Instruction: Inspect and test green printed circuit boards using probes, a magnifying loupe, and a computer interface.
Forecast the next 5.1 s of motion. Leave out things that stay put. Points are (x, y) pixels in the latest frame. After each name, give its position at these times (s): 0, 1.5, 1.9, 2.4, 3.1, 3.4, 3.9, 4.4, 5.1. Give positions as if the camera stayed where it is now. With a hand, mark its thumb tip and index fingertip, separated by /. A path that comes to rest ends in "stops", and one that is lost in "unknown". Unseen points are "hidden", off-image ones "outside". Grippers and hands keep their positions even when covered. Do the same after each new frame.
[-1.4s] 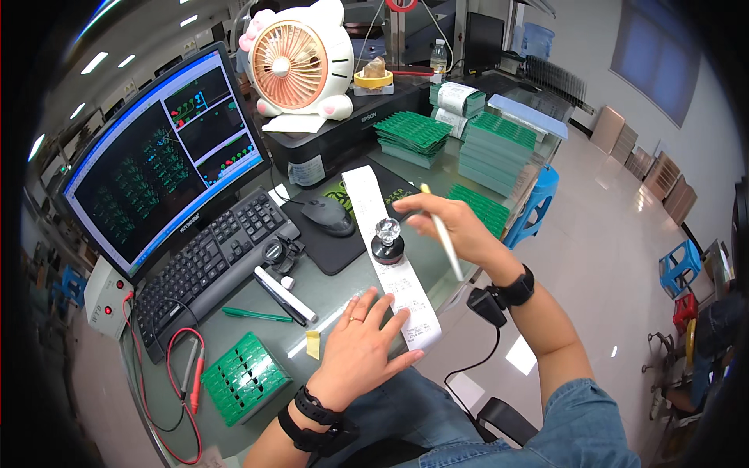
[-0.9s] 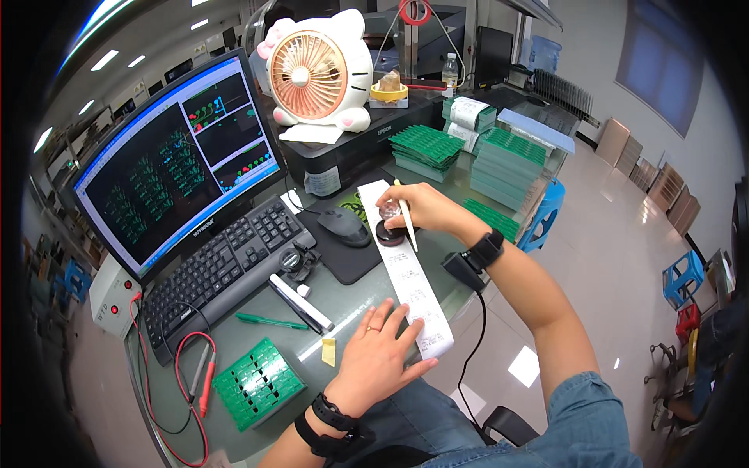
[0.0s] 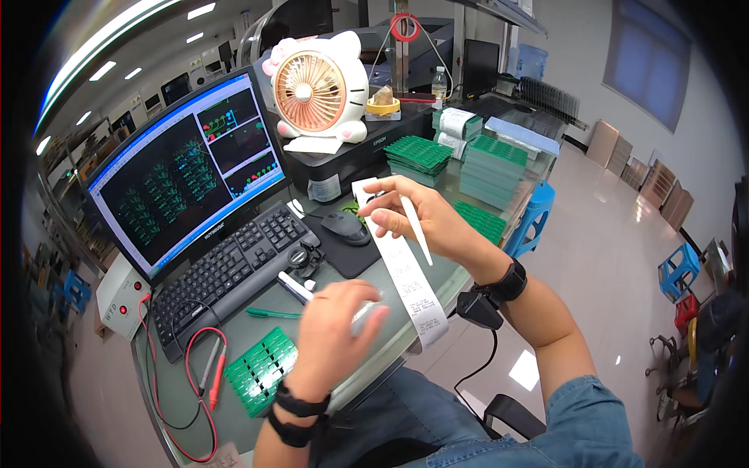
craft knife with white and yellow handle: (415, 227) (300, 215) (289, 220) (303, 213) (266, 288) (241, 293) (255, 306) (264, 310) (271, 297)
red test probe: (218, 380) (218, 380) (218, 380) (218, 380) (208, 364) (136, 363) (131, 374) (141, 369) (153, 375)
grey test probe with black lead: (208, 366) (208, 366) (208, 366) (208, 366) (213, 356) (126, 344) (123, 361) stops
left hand: (381, 313)/(374, 297) (169, 337)/(175, 346) (170, 336)/(174, 345) (199, 341)/(196, 340) (212, 377)/(201, 373) (137, 347)/(143, 346) (142, 368)/(124, 342) (139, 356)/(124, 338) (130, 366)/(130, 362)
right hand: (374, 214)/(368, 191) (285, 206)/(290, 203) (273, 212)/(279, 212) (294, 207)/(303, 203) (237, 283)/(239, 277) (221, 294)/(223, 290) (233, 317)/(230, 308) (250, 336)/(243, 320) (244, 303)/(249, 298)

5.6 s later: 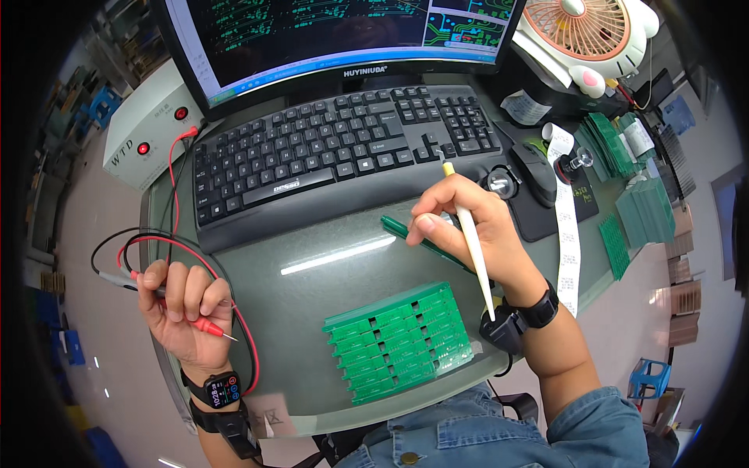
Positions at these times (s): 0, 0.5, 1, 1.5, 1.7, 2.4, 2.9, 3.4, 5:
craft knife with white and yellow handle: (470, 236) (471, 241) (457, 236) (447, 267) (384, 354) (438, 372) (307, 365) (438, 317) (409, 357)
red test probe: (187, 316) (191, 321) (212, 359) (249, 270) (206, 333) (209, 431) (252, 395) (248, 391) (250, 361)
grey test probe with black lead: (135, 284) (149, 292) (172, 379) (227, 277) (178, 360) outside (226, 413) (374, 419) (398, 371)
green printed circuit board panel: (399, 344) (399, 344) (399, 344) (399, 344) (378, 351) (342, 395) (323, 379) stops
left hand: (140, 273)/(151, 284) (138, 268)/(154, 273) (180, 277)/(228, 271) (242, 221)/(285, 204) (187, 262)/(253, 253) (190, 346)/(285, 366) (274, 355)/(302, 347) (264, 361)/(302, 368) (301, 370)/(284, 354)
right hand: (418, 223)/(421, 216) (416, 228)/(420, 219) (414, 226)/(418, 218) (397, 286)/(397, 254) (379, 382)/(350, 332) (390, 427)/(391, 361) (244, 380)/(261, 332) (353, 341)/(387, 321) (360, 382)/(373, 361)

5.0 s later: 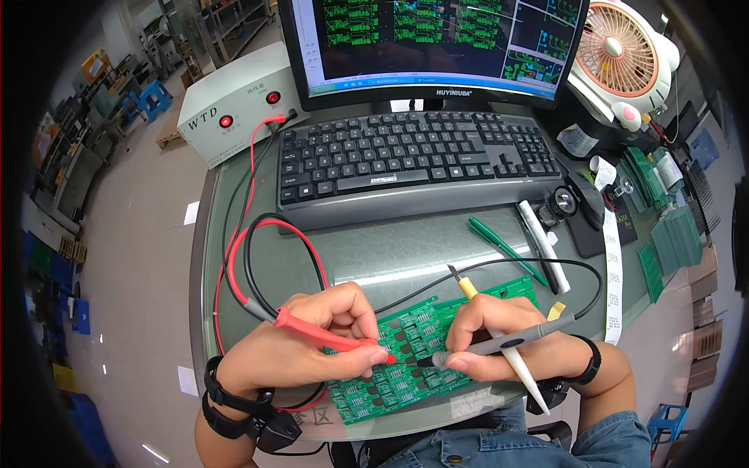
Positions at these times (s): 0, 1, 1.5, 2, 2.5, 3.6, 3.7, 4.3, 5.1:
craft knife with white and yellow handle: (501, 339) (499, 341) (491, 350) (492, 342) (472, 310) (460, 300) (465, 302) (504, 332) (657, 403)
red test probe: (331, 339) (332, 342) (332, 345) (335, 335) (331, 328) (268, 325) (272, 328) (349, 383) (369, 407)
grey test probe with black lead: (503, 343) (501, 343) (486, 341) (492, 333) (452, 263) (253, 294) (256, 297) (330, 345) (350, 377)
green printed circuit board panel: (396, 365) (396, 365) (396, 365) (396, 365) (396, 365) (383, 272) (387, 275) (462, 337) (477, 334)
left hand: (386, 355)/(365, 339) (387, 358)/(365, 344) (378, 359)/(361, 343) (379, 348)/(363, 334) (381, 346)/(391, 311) (268, 293)/(330, 316) (280, 304)/(340, 324) (375, 389)/(430, 396) (434, 412)/(433, 420)
right hand: (448, 369)/(463, 347) (444, 367)/(462, 347) (438, 366)/(451, 347) (438, 361)/(450, 342) (401, 321)/(419, 296) (416, 362)/(382, 264) (420, 363)/(391, 271) (494, 373)/(481, 328) outside

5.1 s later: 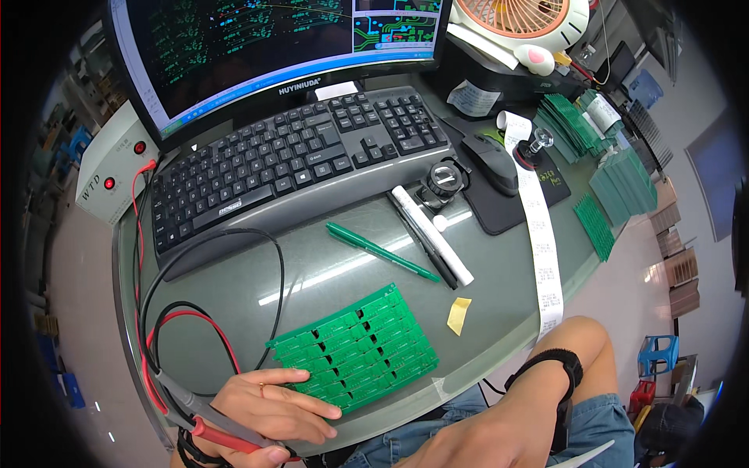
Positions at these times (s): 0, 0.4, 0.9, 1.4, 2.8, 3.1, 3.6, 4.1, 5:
craft knife with white and yellow handle: (579, 457) (497, 465) (498, 190) (558, 204) (474, 321) (474, 360) (402, 314) (381, 342) (381, 347)
red test probe: (240, 442) (242, 442) (256, 456) (257, 455) hidden hidden hidden hidden hidden
grey test probe with black lead: (217, 417) (224, 416) (241, 435) (242, 436) hidden hidden hidden hidden hidden
black folding magnifying loupe: (442, 183) (442, 183) (445, 182) (481, 178) (341, 340) (341, 340) (346, 328) (344, 336) (338, 349)
left hand: (294, 449)/(320, 448) (298, 450)/(324, 446) (302, 453)/(326, 449) (302, 455)/(324, 449) (300, 467)/(314, 450) outside/(306, 454) (296, 467)/(303, 451) outside/(294, 460) (279, 465)/(297, 463)
right hand: outside outside (471, 194)/(479, 179) (513, 174)/(525, 178) (434, 365)/(398, 351) (413, 398)/(392, 378) (408, 317)/(414, 309) (439, 333)/(444, 326) (392, 336)/(396, 327)

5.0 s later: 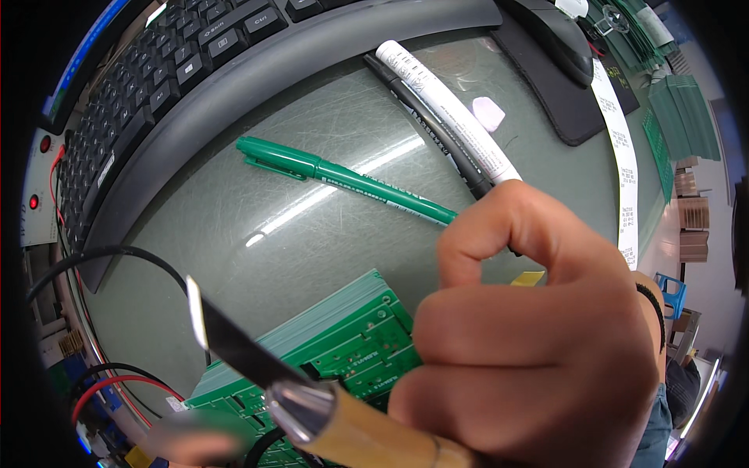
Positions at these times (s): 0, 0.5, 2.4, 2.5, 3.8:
craft knife with white and yellow handle: (374, 436) (391, 430) (594, 71) (585, 71) hidden
red test probe: hidden hidden hidden (75, 386) (68, 345)
black folding magnifying loupe: (287, 442) (289, 437) (526, 33) (524, 43) hidden
right hand: (397, 402)/(406, 380) (418, 401)/(428, 383) (567, 51)/(577, 46) (562, 55)/(573, 49) unknown

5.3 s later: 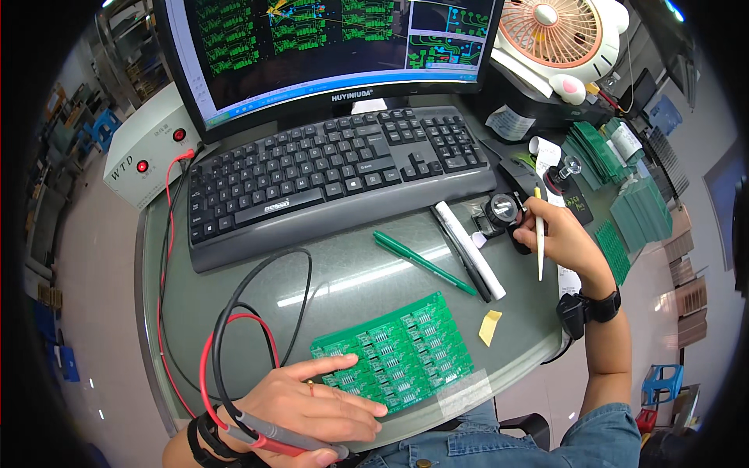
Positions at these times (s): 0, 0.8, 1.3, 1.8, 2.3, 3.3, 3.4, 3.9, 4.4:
craft knife with white and yellow handle: (540, 232) (466, 330) (448, 340) (449, 342) (443, 348) (501, 308) (524, 294) (514, 314) (552, 244)
black folding magnifying loupe: (499, 214) (405, 378) (391, 379) (392, 379) (387, 384) (395, 381) (395, 381) (395, 381) (508, 232)
right hand: (520, 233)/(527, 226) (435, 356)/(440, 339) (443, 355)/(432, 351) (441, 362)/(440, 348) (443, 361)/(442, 350) (470, 351)/(447, 323) (526, 346)/(459, 308) (485, 379)/(455, 327) (504, 270)/(511, 201)

